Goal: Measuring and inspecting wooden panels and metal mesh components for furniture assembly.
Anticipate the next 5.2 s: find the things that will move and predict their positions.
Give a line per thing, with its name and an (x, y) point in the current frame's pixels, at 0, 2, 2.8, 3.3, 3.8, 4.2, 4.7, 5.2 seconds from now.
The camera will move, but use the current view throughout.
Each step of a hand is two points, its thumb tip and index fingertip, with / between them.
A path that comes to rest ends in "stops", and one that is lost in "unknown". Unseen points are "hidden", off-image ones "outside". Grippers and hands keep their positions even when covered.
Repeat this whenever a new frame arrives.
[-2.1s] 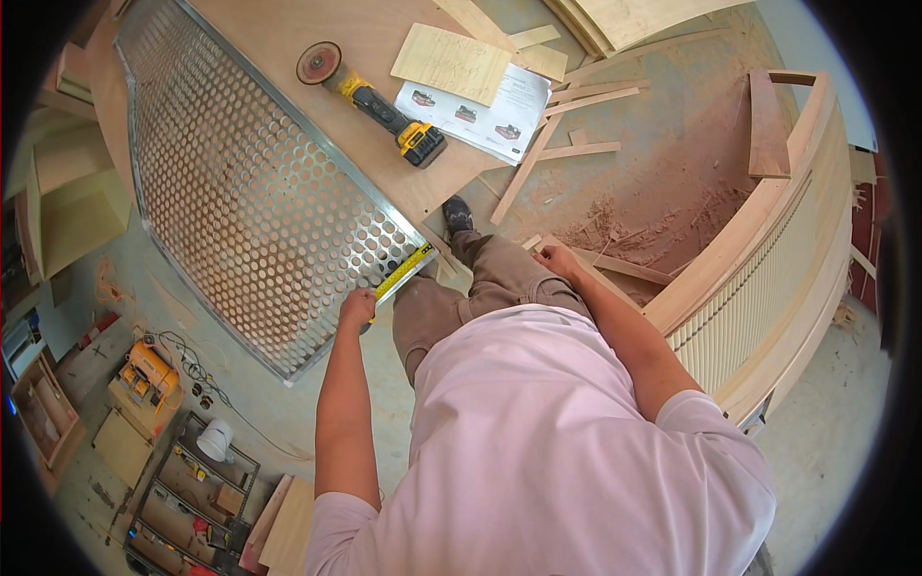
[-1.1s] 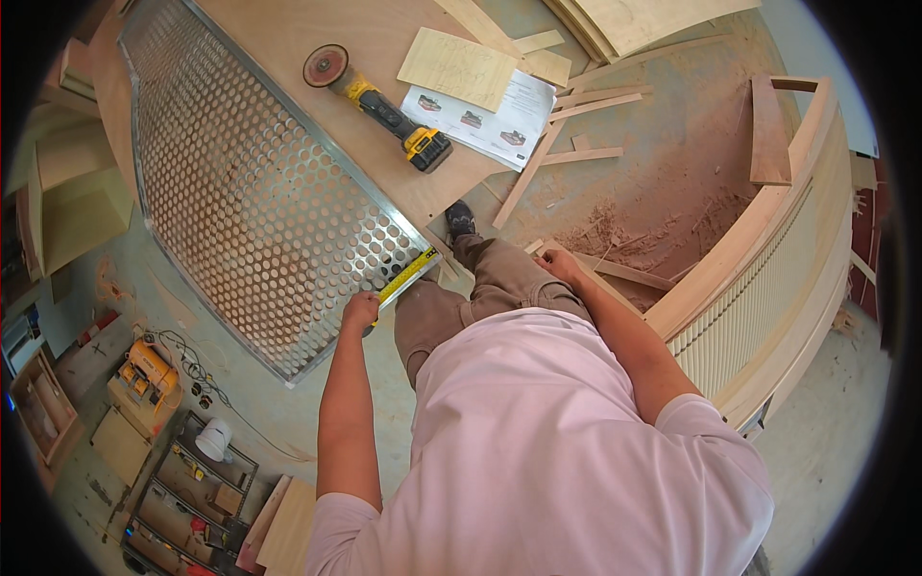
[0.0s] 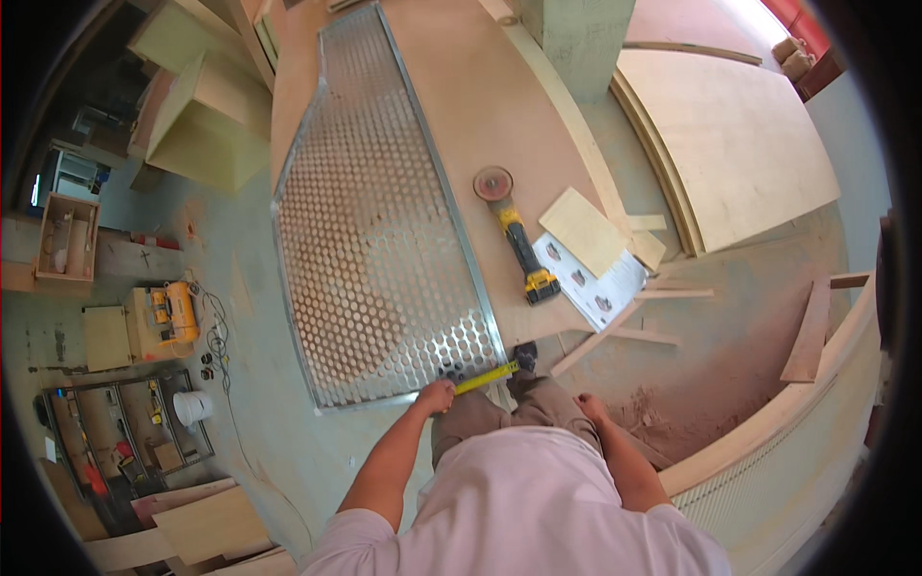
yellow tape measure: (455, 390) (374, 406) (389, 393) (387, 393) (402, 387) (397, 383) (380, 393) (346, 401)
left hand: (452, 388)/(452, 392) (381, 397)/(381, 399) (398, 386)/(397, 389) (392, 388)/(390, 389) (410, 381)/(406, 382) (405, 379)/(402, 381) (391, 385)/(392, 387) (357, 398)/(357, 398)
right hand: (569, 396)/(576, 398) (524, 396)/(530, 403) (528, 403)/(530, 408) (529, 404)/(530, 412) (534, 407)/(536, 414) (536, 406)/(539, 412) (519, 409)/(525, 414) (471, 472)/(475, 477)

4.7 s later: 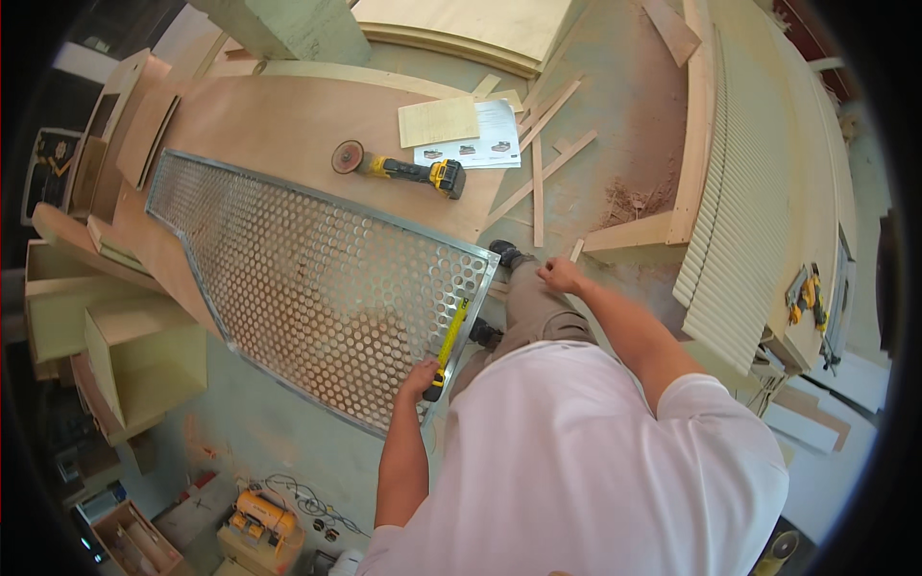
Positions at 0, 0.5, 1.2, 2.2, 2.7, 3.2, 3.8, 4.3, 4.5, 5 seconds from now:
yellow tape measure: (438, 377) (424, 415) (430, 446) (359, 437) (360, 425) stops
left hand: (439, 362)/(442, 364) (429, 404)/(430, 405) (439, 437)/(437, 436) (366, 429)/(366, 427) (367, 420)/(367, 417) stops
right hand: (538, 272)/(547, 273) (564, 359)/(574, 362) (544, 504)/(544, 508) (481, 498)/(480, 501) (469, 513)/(465, 520) stops

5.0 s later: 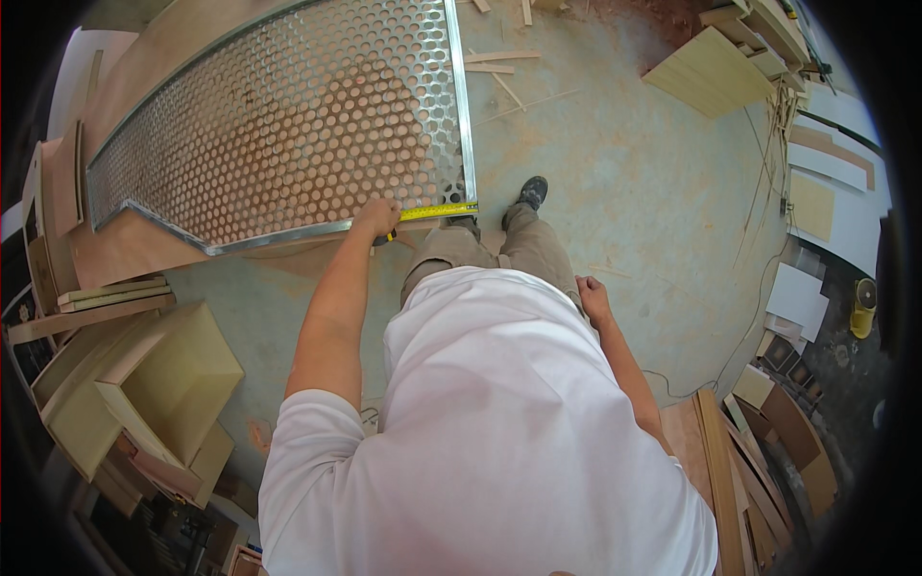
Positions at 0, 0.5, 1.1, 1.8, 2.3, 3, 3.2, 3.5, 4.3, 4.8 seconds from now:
right hand: (578, 276)/(578, 291) (577, 275)/(577, 289) (577, 275)/(579, 290) (579, 274)/(579, 288) (579, 274)/(580, 289) (578, 273)/(579, 286) (580, 272)/(579, 284) (587, 291)/(588, 303) (601, 368)/(610, 351) (606, 398)/(616, 380)

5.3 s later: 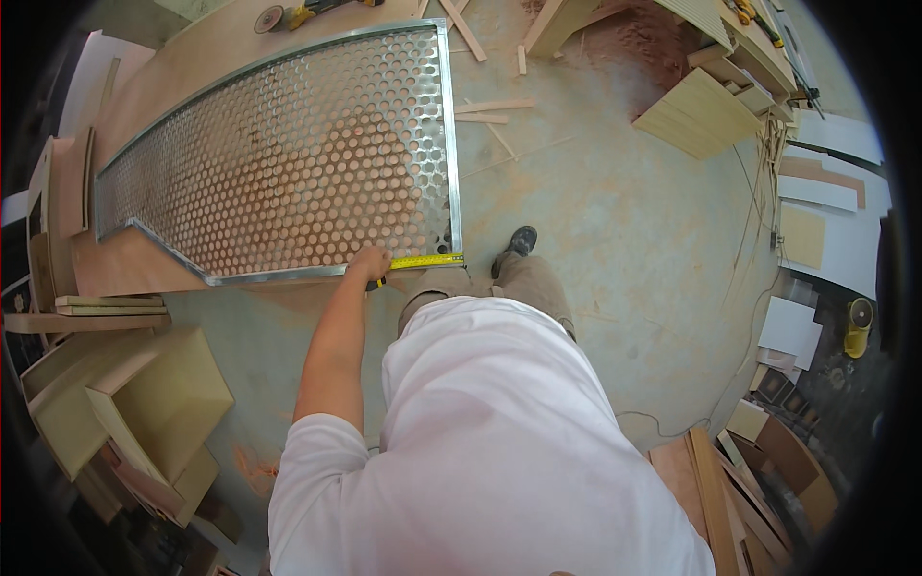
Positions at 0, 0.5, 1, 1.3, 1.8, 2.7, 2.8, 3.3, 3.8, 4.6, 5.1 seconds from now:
yellow tape measure: (385, 275) (420, 275) (485, 225) (460, 167) (442, 24) (406, 14) stops
left hand: (387, 258)/(385, 261) (433, 262)/(431, 264) (496, 204)/(491, 210) (471, 145)/(466, 152) (433, 16)/(430, 22) (406, 14)/(405, 15) stops
right hand: (583, 428)/(593, 410) (622, 382)/(630, 362) (673, 300)/(679, 280) (697, 133)/(701, 121) outside outside outside outside outside outside outside

